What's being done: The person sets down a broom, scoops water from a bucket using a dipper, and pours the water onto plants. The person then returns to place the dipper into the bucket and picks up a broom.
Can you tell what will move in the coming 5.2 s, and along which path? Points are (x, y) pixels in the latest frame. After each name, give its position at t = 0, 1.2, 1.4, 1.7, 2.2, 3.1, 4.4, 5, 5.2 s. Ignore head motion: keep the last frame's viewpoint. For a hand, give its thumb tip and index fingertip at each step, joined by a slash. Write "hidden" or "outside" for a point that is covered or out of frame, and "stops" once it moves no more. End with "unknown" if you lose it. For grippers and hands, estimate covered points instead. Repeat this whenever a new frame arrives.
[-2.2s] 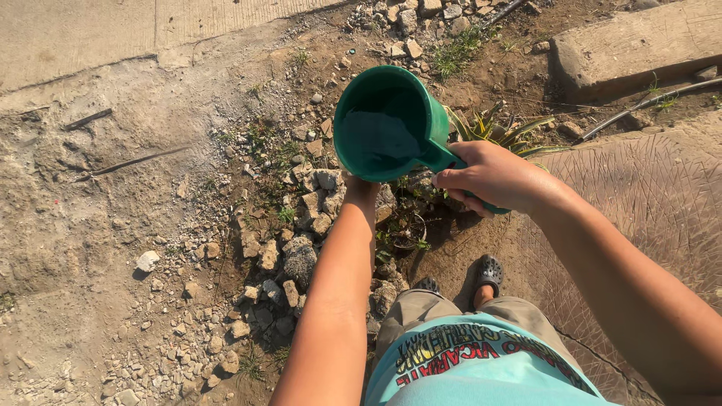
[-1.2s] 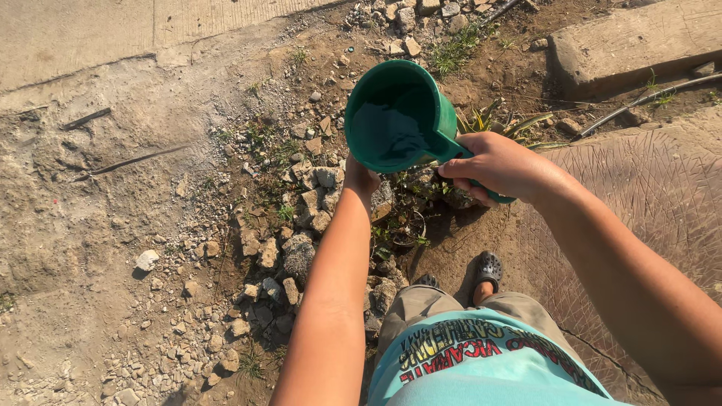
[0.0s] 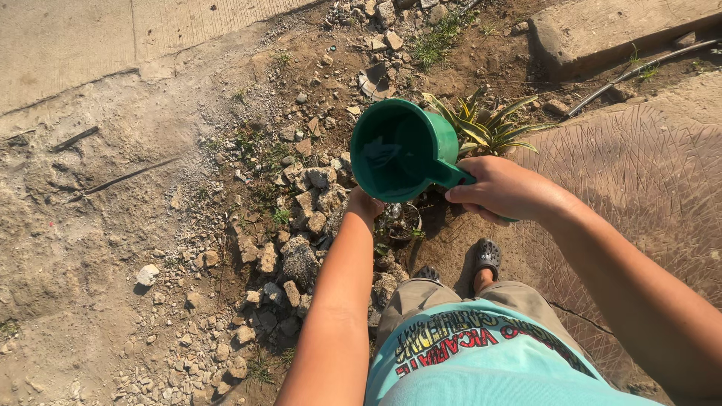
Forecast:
green plastic dipper: (403, 150) (500, 68) (558, 27) outside outside outside outside outside (513, 19)
left hand: (373, 177)/(382, 178) (417, 139)/(411, 143) (463, 102)/(462, 104) (488, 81)/(495, 79) (491, 68)/(498, 70) (457, 72)/(464, 71) (483, 73)/(490, 78) (457, 93)/(458, 98) (416, 120)/(420, 121)
right hand: (449, 197)/(460, 200) (549, 114)/(554, 122) (602, 71)/(616, 79) (666, 18)/(683, 27) outside/(703, 3) outside outside (619, 10)/(625, 20) (577, 44)/(569, 42)

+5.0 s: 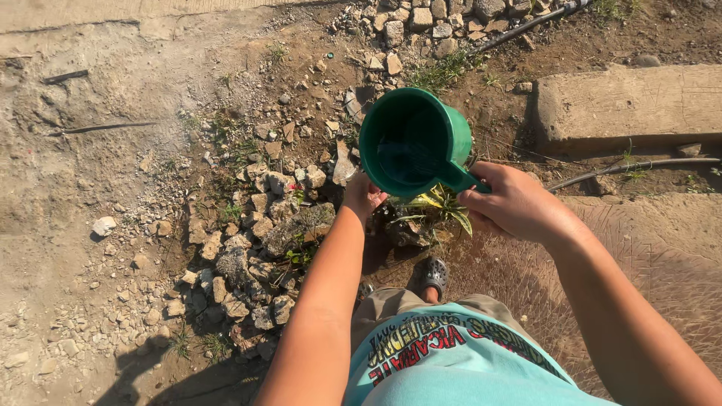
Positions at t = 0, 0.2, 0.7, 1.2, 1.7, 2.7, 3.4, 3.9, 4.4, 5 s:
green plastic dipper: (414, 142) (357, 167) (254, 204) (216, 192) (213, 201) (217, 247) (226, 250) (300, 220) (450, 151) (485, 119)
left hand: (376, 171)/(374, 178) (330, 186)/(337, 186) (283, 220)/(293, 217) (256, 196)/(270, 186) (269, 206)/(278, 204) (284, 238)/(295, 236) (275, 238)/(293, 241) (320, 209)/(329, 212) (433, 205)/(421, 187) (449, 159)/(457, 161)
right hand: (458, 195)/(469, 203) (405, 217)/(410, 205) (304, 249)/(314, 235) (265, 244)/(277, 228) (258, 250)/(273, 234) (260, 300)/(271, 282) (272, 304)/(281, 285) (349, 267)/(358, 260) (488, 231)/(497, 214) (538, 208)/(540, 189)

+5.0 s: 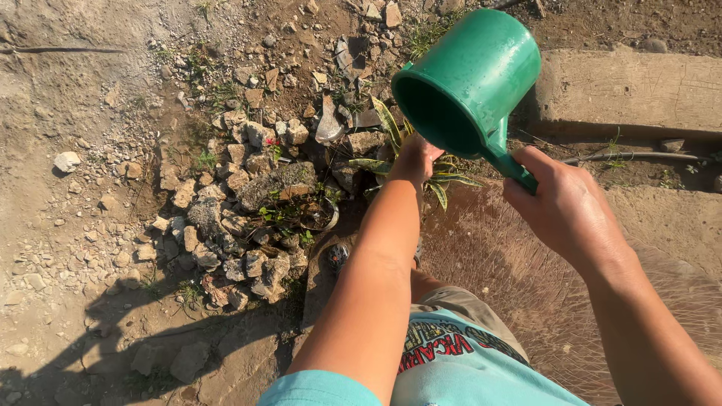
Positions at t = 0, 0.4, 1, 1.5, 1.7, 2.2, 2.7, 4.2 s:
green plastic dipper: (467, 85) (380, 112) (181, 341) outside outside outside outside outside
left hand: (433, 126)/(441, 129) (362, 139)/(362, 153) (227, 349)/(212, 368) outside outside outside outside outside
right hand: (506, 188)/(512, 167) (426, 180)/(437, 180) (246, 368)/(254, 347) outside outside outside outside outside

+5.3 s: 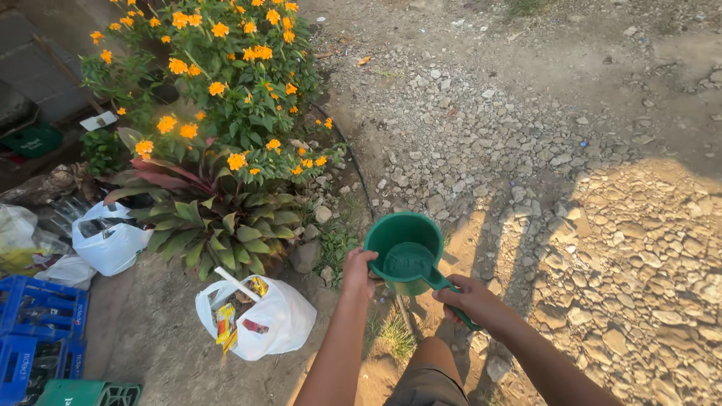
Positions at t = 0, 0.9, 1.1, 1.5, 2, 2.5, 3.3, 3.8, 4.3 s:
green plastic dipper: (404, 253) (412, 78) (425, 53) outside outside outside outside outside outside
left hand: (374, 253)/(369, 246) (381, 106)/(385, 108) (394, 84)/(399, 85) (399, 44)/(399, 62) (367, 53)/(364, 74) (349, 31)/(352, 44) (301, 36)/(304, 42) (258, 23)/(260, 29) (234, 32)/(235, 38)
right hand: (436, 294)/(439, 298) (429, 101)/(431, 109) (443, 75)/(443, 82) (456, 26)/(458, 33) (422, 11)/(423, 18) outside/(393, 2) (328, 1)/(330, 5) (282, 1)/(285, 5) outside

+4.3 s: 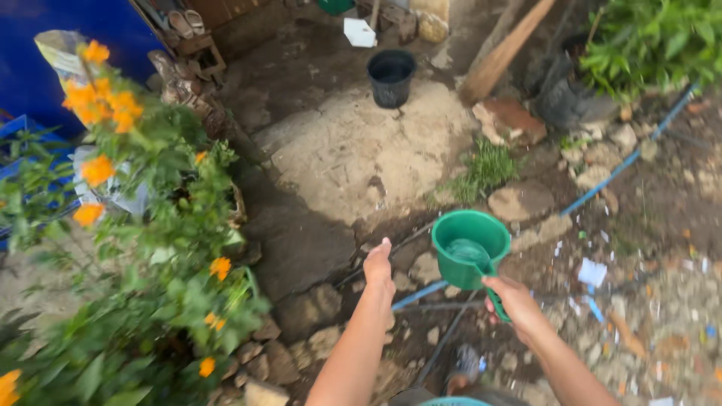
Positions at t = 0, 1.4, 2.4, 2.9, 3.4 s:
green plastic dipper: (470, 248) (422, 26) outside stops
brown stick broom: (517, 39) (517, 39) (517, 39) (540, 35) (514, 40)
left hand: (387, 240)/(388, 239) (373, 74)/(367, 84) (410, 60)/(401, 75) (430, 52)/(420, 66) (433, 73)/(426, 84)
right hand: (487, 278)/(484, 288) (440, 54)/(440, 63) (519, 27)/(526, 22) outside outside/(537, 3)

